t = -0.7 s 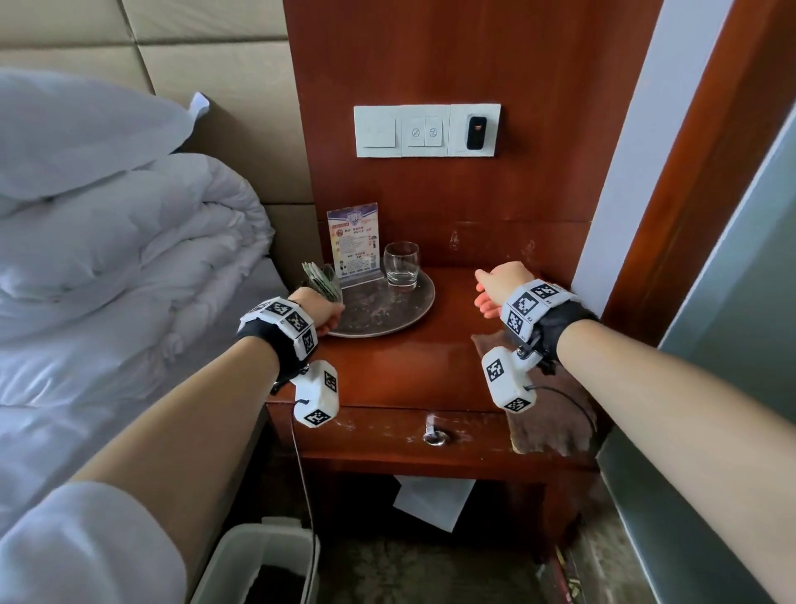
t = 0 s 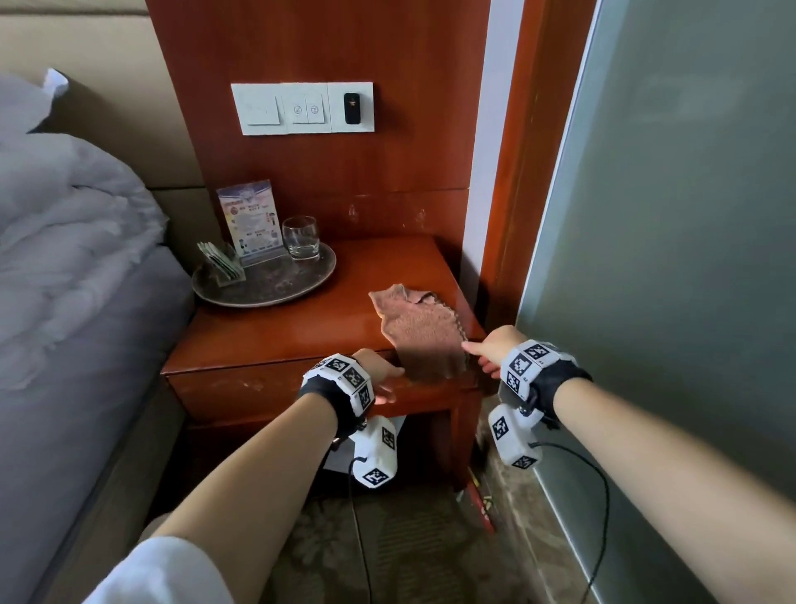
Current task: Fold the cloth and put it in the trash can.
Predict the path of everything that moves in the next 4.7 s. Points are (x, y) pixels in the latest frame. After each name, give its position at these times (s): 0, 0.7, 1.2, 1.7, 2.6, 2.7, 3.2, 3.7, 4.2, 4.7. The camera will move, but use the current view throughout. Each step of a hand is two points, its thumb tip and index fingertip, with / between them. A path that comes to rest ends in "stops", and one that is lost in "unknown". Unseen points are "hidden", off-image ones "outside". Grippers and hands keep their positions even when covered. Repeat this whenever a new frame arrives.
pinkish-brown cloth: (422, 329) (418, 295) (393, 193) (386, 298) (382, 335) (384, 335) (384, 333) (385, 333) (383, 333) (389, 323)
left hand: (402, 371)/(399, 377) (388, 282)/(387, 292) (365, 152)/(364, 158) (360, 315)/(358, 326) (352, 370)/(352, 379) (353, 372)/(352, 380) (353, 372)/(353, 380) (353, 372)/(354, 379) (358, 348)/(373, 356) (365, 332)/(379, 342)
right hand: (456, 343)/(476, 358) (441, 276)/(446, 277) (418, 147)/(425, 157) (416, 310)/(428, 314) (390, 304)/(388, 297) (397, 301)/(394, 289) (405, 283)/(415, 291) (404, 292)/(401, 292) (398, 341)/(406, 328) (432, 349)/(423, 337)

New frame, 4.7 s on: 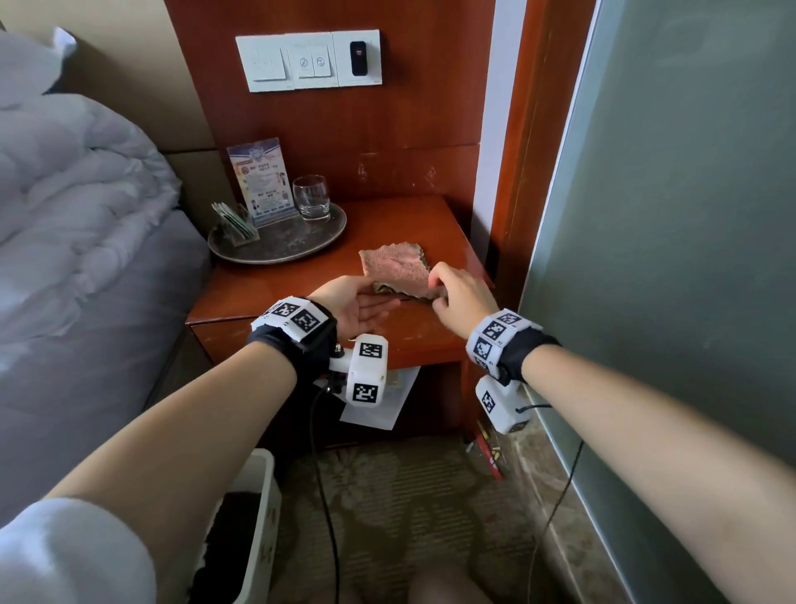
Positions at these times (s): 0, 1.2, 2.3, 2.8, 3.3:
pinkish-brown cloth: (399, 270) (395, 262) (304, 378) (197, 461) (186, 498)
left hand: (376, 280)/(390, 289) (365, 258)/(362, 264) (272, 366)/(261, 372) (156, 468)/(145, 475) (138, 508)/(129, 512)
right hand: (441, 297)/(433, 286) (411, 246)/(424, 242) (334, 356)/(343, 359) (239, 439)/(237, 441) (228, 473)/(225, 471)

